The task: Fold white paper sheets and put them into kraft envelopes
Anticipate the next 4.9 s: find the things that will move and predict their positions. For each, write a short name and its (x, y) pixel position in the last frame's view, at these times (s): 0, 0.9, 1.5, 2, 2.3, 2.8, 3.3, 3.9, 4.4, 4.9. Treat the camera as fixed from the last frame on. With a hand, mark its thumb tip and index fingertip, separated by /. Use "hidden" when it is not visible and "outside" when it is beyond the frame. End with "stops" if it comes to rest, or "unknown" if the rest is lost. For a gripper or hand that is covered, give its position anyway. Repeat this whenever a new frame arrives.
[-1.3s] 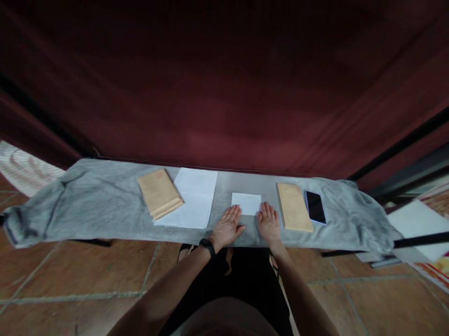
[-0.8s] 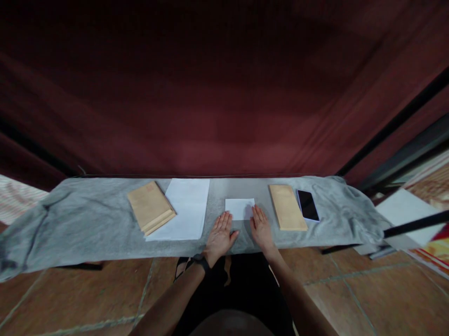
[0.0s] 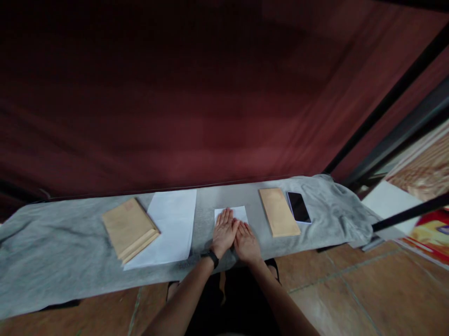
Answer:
left hand: (235, 223)/(232, 213) (226, 223)/(224, 210) (223, 224)/(217, 212) (216, 228)/(213, 216) (214, 229)/(211, 218) (232, 244)/(234, 230) (228, 244)/(224, 227) (226, 244)/(215, 230) (226, 244)/(216, 229) (234, 238)/(229, 223)
right hand: (235, 237)/(232, 224) (233, 219)/(234, 209) (240, 222)/(243, 210) (247, 226)/(248, 214) (250, 226)/(250, 216) (239, 233)/(237, 221) (239, 236)/(241, 223) (243, 238)/(247, 225) stops

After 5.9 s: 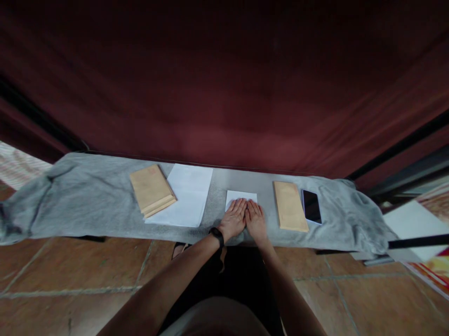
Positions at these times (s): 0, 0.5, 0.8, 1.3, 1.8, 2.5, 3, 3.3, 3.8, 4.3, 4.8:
left hand: (243, 219)/(249, 203) (244, 217)/(247, 205) (242, 214)/(244, 202) (235, 208)/(232, 197) (232, 207)/(230, 196) (232, 207)/(230, 197) (232, 208)/(231, 198) (242, 218)/(246, 209) (242, 212)/(240, 199) (231, 210)/(230, 198) (240, 206)/(241, 195)
right hand: (249, 213)/(246, 203) (248, 212)/(247, 203) (248, 212)/(248, 203) (249, 212)/(249, 201) (249, 212)/(251, 201) (250, 212)/(251, 201) (249, 212)/(250, 201) (248, 213)/(249, 202) (250, 213)/(252, 202) (257, 214)/(257, 202) (245, 204)/(245, 195)

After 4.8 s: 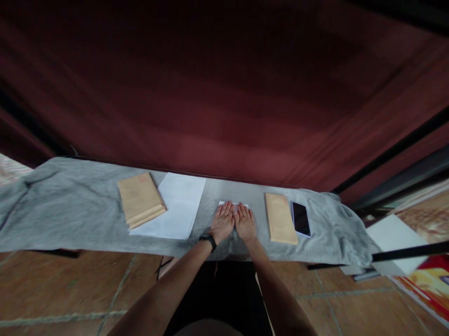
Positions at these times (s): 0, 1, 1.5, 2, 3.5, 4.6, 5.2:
folded white paper sheet: (234, 213) (234, 214) (233, 215) (234, 214) (229, 223) stops
left hand: (232, 217)/(233, 207) (229, 224)/(227, 210) (223, 227)/(229, 218) (218, 226)/(227, 221) (215, 225)/(213, 209) (221, 230)/(225, 220) (224, 227)/(218, 214)
right hand: (236, 216)/(237, 207) (247, 222)/(251, 212) (251, 226)/(253, 216) (251, 229)/(249, 219) (247, 227)/(245, 221) (231, 231)/(233, 219) (235, 230)/(242, 218)

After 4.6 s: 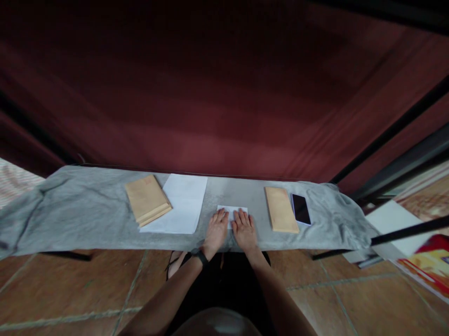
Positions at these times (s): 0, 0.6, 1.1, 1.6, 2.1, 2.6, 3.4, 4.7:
left hand: (225, 223)/(228, 214) (227, 221)/(222, 209) (226, 222)/(219, 209) (228, 225)/(231, 213) (227, 224)/(230, 212) (226, 222)/(227, 209) (225, 223)/(220, 210) (220, 237)/(222, 224)
right hand: (234, 224)/(235, 213) (238, 222)/(244, 212) (245, 223)/(249, 212) (231, 222)/(231, 213) (231, 221)/(231, 211) (232, 221)/(236, 211) (239, 222)/(244, 212) (232, 228)/(232, 216)

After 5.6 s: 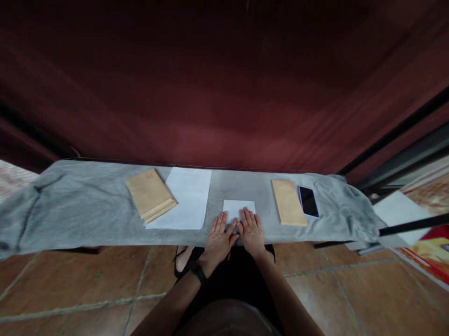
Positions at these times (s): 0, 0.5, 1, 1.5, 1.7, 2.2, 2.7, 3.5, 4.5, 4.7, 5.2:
left hand: (235, 235)/(236, 220) (236, 234)/(233, 217) (237, 234)/(231, 216) (236, 233)/(226, 216) (235, 232)/(224, 215) (232, 229)/(223, 215) (237, 229)/(242, 214) (235, 224)/(232, 209) (235, 225)/(227, 209) (234, 224)/(225, 210) (235, 221)/(229, 207)
right hand: (240, 225)/(240, 212) (242, 226)/(243, 212) (246, 226)/(250, 212) (249, 226)/(254, 214) (249, 226)/(254, 213) (253, 225)/(257, 214) (240, 222)/(239, 212) (242, 222)/(245, 210) (250, 222)/(254, 211) (251, 223)/(255, 211) (252, 219)/(255, 208)

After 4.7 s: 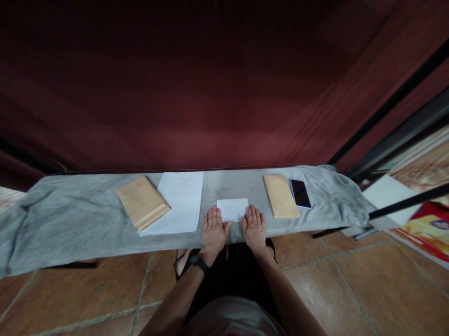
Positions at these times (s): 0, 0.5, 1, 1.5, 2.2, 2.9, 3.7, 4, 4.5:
left hand: (228, 222)/(218, 210) (228, 220)/(222, 207) (232, 216)/(233, 204) (230, 213)/(227, 201) (229, 213)/(219, 202) (228, 216)/(221, 204) (226, 217)/(222, 206) (223, 214)/(221, 203) (221, 214)/(222, 207)
right hand: (244, 220)/(248, 208) (245, 216)/(247, 205) (234, 212)/(233, 204) (236, 210)/(239, 201) (242, 211)/(247, 201) (247, 212)/(251, 202) (252, 215)/(254, 205) stops

